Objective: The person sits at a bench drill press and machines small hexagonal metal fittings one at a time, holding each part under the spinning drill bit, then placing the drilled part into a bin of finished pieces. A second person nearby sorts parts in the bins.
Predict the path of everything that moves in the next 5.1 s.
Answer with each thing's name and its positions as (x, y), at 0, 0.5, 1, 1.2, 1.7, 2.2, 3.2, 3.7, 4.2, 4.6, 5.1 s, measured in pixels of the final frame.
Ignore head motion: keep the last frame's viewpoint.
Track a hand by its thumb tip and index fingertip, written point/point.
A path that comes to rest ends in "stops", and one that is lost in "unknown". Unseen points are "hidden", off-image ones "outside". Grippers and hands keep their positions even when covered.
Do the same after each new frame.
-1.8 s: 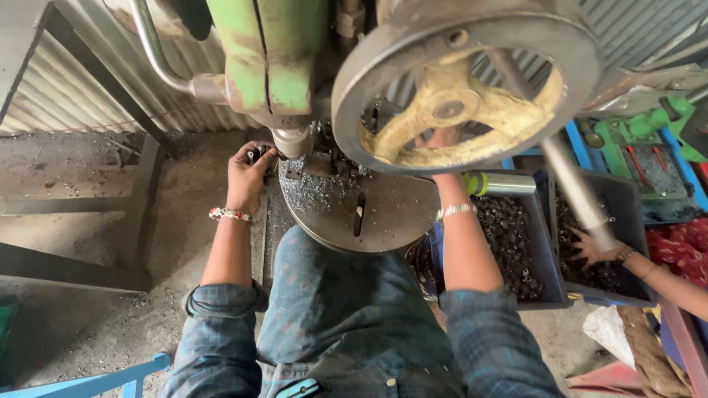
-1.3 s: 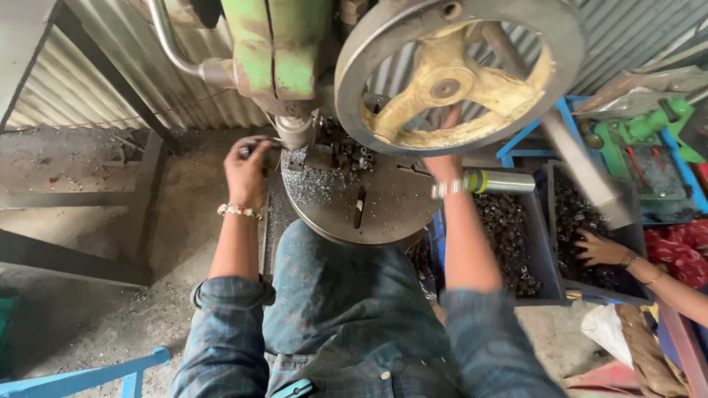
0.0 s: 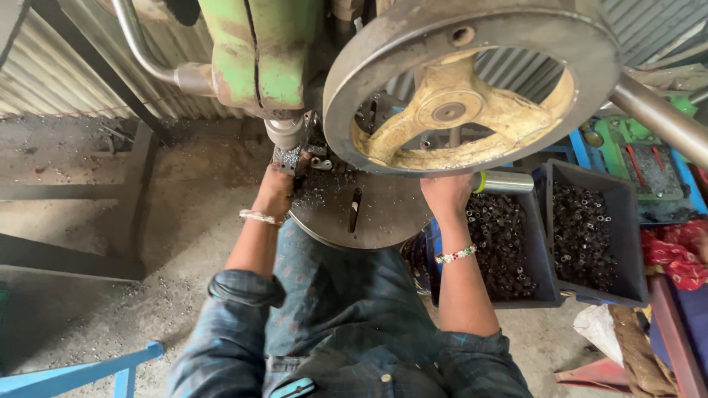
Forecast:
steel drill press feed lever: (456, 135) (454, 127) (455, 121) (455, 118) (539, 71) (482, 87) (444, 122) (449, 132) (456, 142) (463, 144) (465, 147)
handful of small hexagonal metal fittings: (290, 168) (254, 152) (245, 146) (243, 136) (256, 147) (255, 143) hidden hidden hidden hidden hidden
handful of small hexagonal metal fittings: hidden hidden hidden hidden hidden hidden hidden hidden (403, 189) (281, 189) (262, 150)
left hand: (303, 158)/(305, 160) (259, 138)/(256, 150) (257, 141)/(250, 147) (263, 130)/(256, 138) (268, 138)/(267, 144) (268, 133)/(268, 136) (534, 211)/(543, 214) (438, 166)/(439, 136) (407, 192)/(415, 184) (291, 189)/(284, 177) (260, 149)/(259, 139)
right hand: (424, 167)/(436, 151) (422, 165)/(433, 159) (420, 161)/(435, 155) (421, 162)/(441, 154) (408, 146)/(444, 124) (425, 77)/(450, 54) (423, 189)/(460, 160) (426, 184)/(462, 162) (430, 181)/(458, 173) (433, 178)/(461, 171) (436, 178)/(467, 169)

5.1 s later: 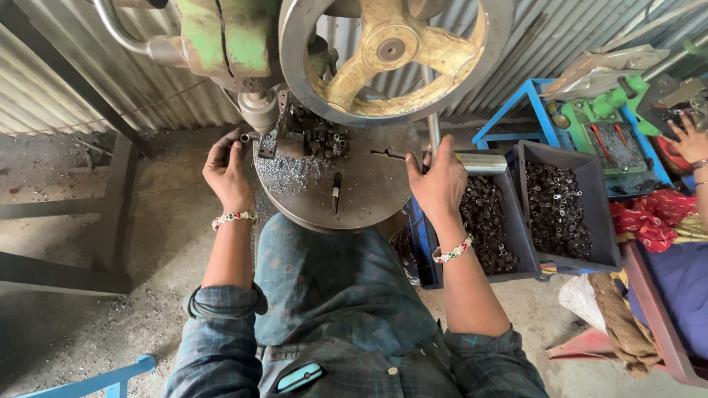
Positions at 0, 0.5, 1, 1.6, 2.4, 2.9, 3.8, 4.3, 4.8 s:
steel drill press feed lever: (434, 124) (431, 87) (468, 60) (494, 156) (423, 90) (424, 102) (442, 59) (423, 93) (419, 119)
handful of small hexagonal metal fittings: (240, 142) (248, 138) (242, 136) (240, 136) (226, 143) (234, 146) (246, 141) (201, 190) (325, 142)
left hand: (238, 140)/(236, 131) (243, 133)/(246, 125) (245, 135)/(247, 128) (244, 136)/(248, 132) (234, 129)/(237, 139) (230, 132)/(231, 138) (248, 122)/(250, 128) (185, 168)/(190, 171) (340, 145)/(337, 146)
right hand: (409, 156)/(437, 145) (409, 155)/(440, 141) (380, 83)/(397, 59) (381, 80)/(402, 55) (394, 145)/(425, 123) (396, 148)/(419, 137) (394, 46)/(428, 23) (398, 141)/(415, 129) (395, 129)/(415, 125)

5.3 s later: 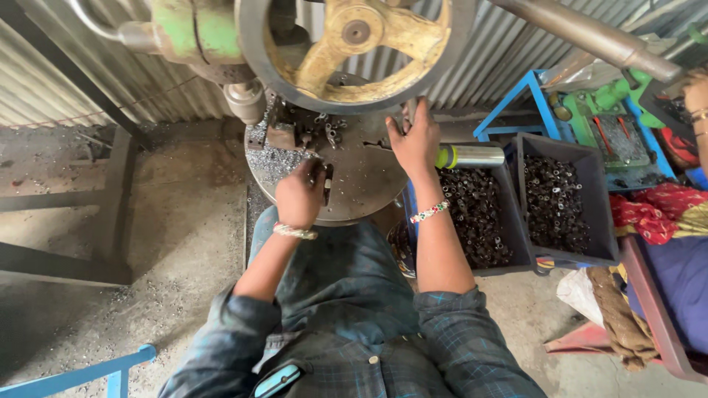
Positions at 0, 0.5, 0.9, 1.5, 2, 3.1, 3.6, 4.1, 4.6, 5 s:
steel drill press feed lever: (412, 105) (413, 68) (414, 74) (416, 93) (418, 97) (472, 34) (459, 28) (414, 79) (416, 85) (464, 33)
handful of small hexagonal metal fittings: (315, 172) (211, 138) (223, 135) (230, 138) (234, 139) (223, 129) (223, 134) (229, 137) (233, 138) (237, 133)
left hand: (322, 169)/(317, 159) (212, 132)/(210, 131) (230, 131)/(226, 128) (223, 127)/(228, 126) (237, 134)/(232, 129) (238, 123)/(239, 127) (235, 129)/(236, 125) (223, 124)/(232, 134) (235, 124)/(236, 135) (241, 118)/(247, 126)
right hand: (388, 119)/(408, 107) (389, 118)/(409, 111) (390, 119)/(406, 110) (394, 119)/(400, 117) (400, 119)/(412, 107) (373, 104)/(400, 72) (375, 93)/(383, 68) (387, 130)/(414, 111) (388, 131)/(412, 120) (370, 102)/(397, 73)

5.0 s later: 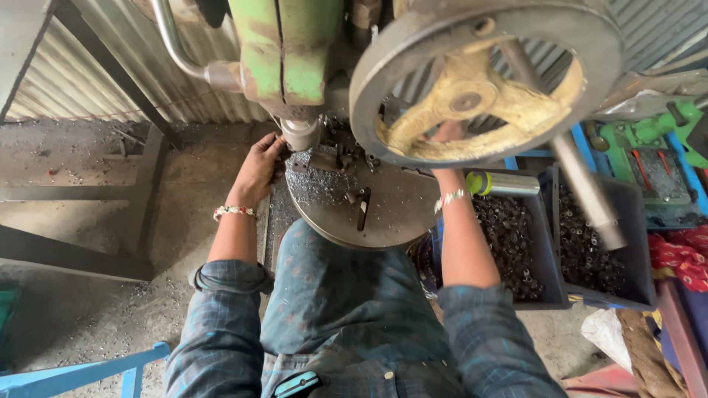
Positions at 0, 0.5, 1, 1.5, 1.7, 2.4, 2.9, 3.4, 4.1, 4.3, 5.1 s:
steel drill press feed lever: (520, 66) (515, 55) (464, 106) (462, 102) (462, 102) (465, 112) (529, 184) (462, 113) (463, 112) (528, 65) (468, 116)
handful of small hexagonal metal fittings: (279, 150) (277, 147) (207, 159) (347, 193) (330, 191) (275, 152) (269, 146) (253, 148) (278, 153) (279, 154) (275, 159)
left hand: (284, 136)/(289, 144) (274, 132)/(282, 135) (184, 149)/(191, 151) (359, 203)/(348, 188) (340, 195)/(333, 186) (287, 139)/(285, 142) (280, 140)/(283, 142) (251, 136)/(253, 150) (283, 133)/(283, 146) (283, 135)/(284, 146) (264, 140)/(273, 152)
right hand: (413, 127)/(444, 101) (417, 115)/(438, 90) (431, 158)/(465, 138) (430, 154)/(463, 131) (431, 154)/(467, 128) (433, 153)/(456, 147) (421, 88)/(439, 68) (423, 148)/(446, 129) (425, 160)/(453, 144) (421, 131)/(450, 108) (436, 172)/(465, 162)

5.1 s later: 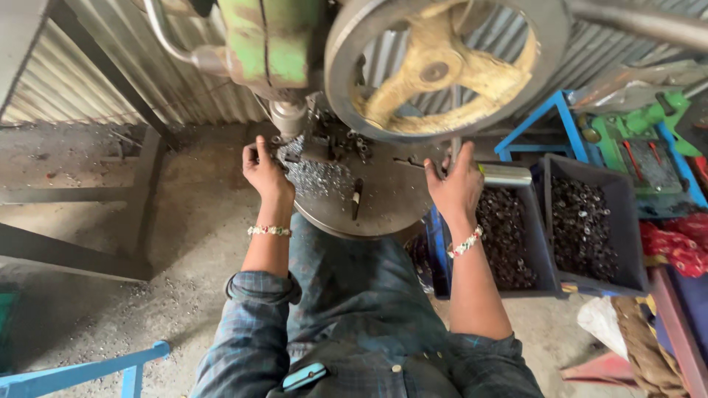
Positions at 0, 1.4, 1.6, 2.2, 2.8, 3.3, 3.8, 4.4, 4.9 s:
steel drill press feed lever: (456, 105) (447, 129) (446, 127) (452, 94) (455, 102) (520, 157) (454, 102) (454, 98) (455, 110)
handful of small hexagonal metal fittings: (269, 151) (347, 136) (349, 137) (252, 168) (263, 144) (267, 141) (241, 140) (265, 146) (264, 156)
left hand: (257, 133)/(266, 145) (352, 139)/(349, 128) (353, 121)/(348, 127) (259, 165)/(256, 159) (272, 139)/(268, 135) (277, 139)/(278, 135) (243, 130)/(247, 133) (264, 126)/(266, 138) (258, 139)/(263, 146)
right hand: (426, 161)/(455, 150) (422, 152)/(449, 137) (422, 151)/(450, 136) (425, 150)/(450, 141) (426, 151)/(451, 133) (413, 86)/(432, 69) (419, 147)/(447, 131) (420, 155)/(450, 140) (421, 157)/(449, 143)

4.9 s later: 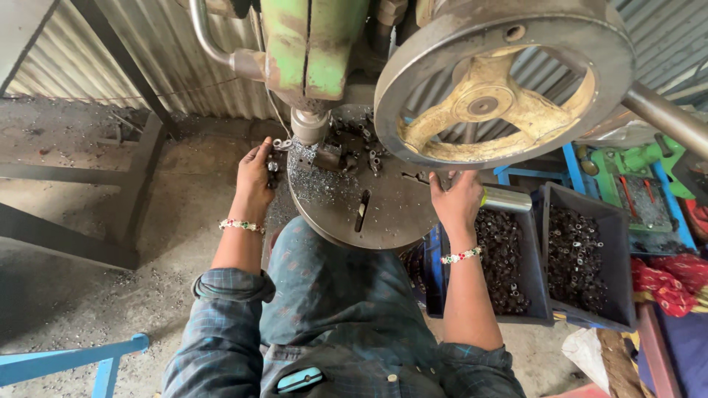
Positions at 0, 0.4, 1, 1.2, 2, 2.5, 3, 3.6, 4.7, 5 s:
steel drill press feed lever: (470, 133) (470, 130) (542, 190) (515, 163) (480, 130) (476, 128) (460, 136) (448, 112) (475, 138) (474, 140)
handful of small hexagonal metal fittings: (274, 157) (280, 153) (287, 154) (286, 149) (279, 152) (198, 164) (341, 297) hidden hidden hidden
left hand: (269, 140)/(274, 147) (280, 131)/(284, 142) (291, 136)/(294, 144) (293, 132)/(298, 134) (277, 126)/(282, 136) (180, 143)/(194, 150) (346, 278)/(349, 275) (497, 253)/(496, 244) (422, 254)/(422, 239) (407, 206)/(405, 188)
right hand: (432, 175)/(460, 164) (432, 173)/(461, 161) (426, 117)/(448, 100) (439, 87)/(462, 73) (444, 192)/(472, 191) (443, 191)/(471, 188) (429, 187)/(456, 174) (425, 183)/(448, 173) (441, 170)/(466, 169) (442, 170)/(467, 168)

